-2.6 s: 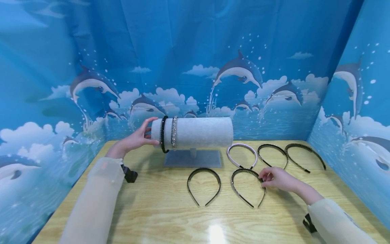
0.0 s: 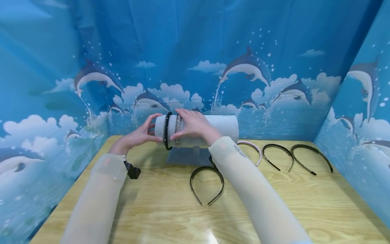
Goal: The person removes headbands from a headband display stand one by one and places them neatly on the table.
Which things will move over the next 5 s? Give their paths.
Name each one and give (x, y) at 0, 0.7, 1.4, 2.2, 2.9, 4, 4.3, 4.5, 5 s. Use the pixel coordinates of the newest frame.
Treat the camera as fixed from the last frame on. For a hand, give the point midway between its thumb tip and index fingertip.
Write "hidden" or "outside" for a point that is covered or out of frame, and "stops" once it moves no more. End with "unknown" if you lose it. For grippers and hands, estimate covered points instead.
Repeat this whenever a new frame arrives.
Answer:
silver rhinestone headband: (178, 129) (180, 129) (195, 130) (211, 131) (224, 131) (241, 133) (250, 135) (259, 138) (282, 159)
right hand: (172, 123) (176, 125) (191, 126) (210, 127) (222, 127) (241, 130) (255, 133) (266, 137) (291, 159)

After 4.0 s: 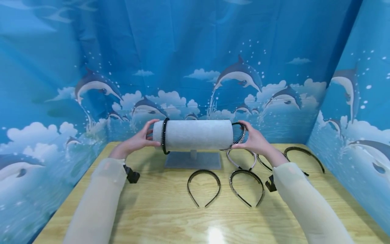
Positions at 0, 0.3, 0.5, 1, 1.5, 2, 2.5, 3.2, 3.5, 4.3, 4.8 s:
silver rhinestone headband: (236, 136) (244, 138) (252, 140) (273, 158) (293, 169) (294, 178) (292, 184) (287, 189) (288, 190) (289, 192) (286, 191)
right hand: (236, 133) (248, 135) (259, 139) (282, 159) (301, 167) (290, 170) (279, 176) (273, 185) (273, 185) (290, 184) (294, 186)

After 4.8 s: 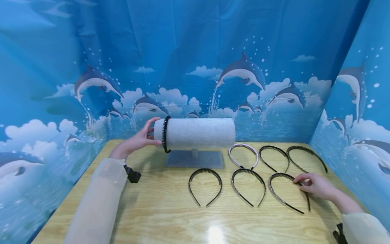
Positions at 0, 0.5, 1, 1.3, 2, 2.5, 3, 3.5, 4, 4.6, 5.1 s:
thick black beaded headband: (166, 134) (166, 134) (166, 134) (166, 134) (166, 134) (166, 134) (166, 134) (166, 134) (167, 134) (182, 134) (197, 135)
right hand: (297, 186) (300, 187) (295, 173) (275, 156) (209, 128) (181, 115) (166, 122) (161, 125) (163, 126) (178, 128) (194, 128)

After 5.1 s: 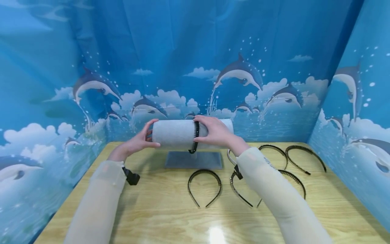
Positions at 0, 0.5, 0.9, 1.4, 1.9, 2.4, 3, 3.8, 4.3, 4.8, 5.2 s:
thick black beaded headband: (195, 136) (207, 135) (213, 135) (219, 133) (219, 134) (214, 135) (220, 135) (228, 136) (224, 135) stops
right hand: (193, 129) (207, 128) (216, 128) (221, 125) (220, 128) (212, 129) (214, 129) (223, 129) stops

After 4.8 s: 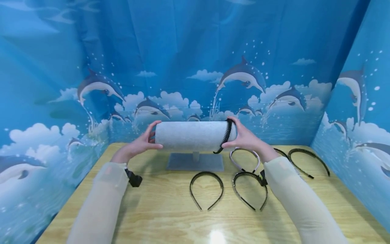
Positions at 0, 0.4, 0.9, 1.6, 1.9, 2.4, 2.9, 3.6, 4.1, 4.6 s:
thick black beaded headband: (225, 136) (227, 136) (230, 136) (248, 144) (267, 150) (309, 168) (337, 188) (340, 199) (337, 200) (334, 201)
right hand: (225, 130) (226, 130) (231, 131) (254, 140) (274, 146) (313, 160) (328, 174) (325, 183) (320, 186) (318, 184)

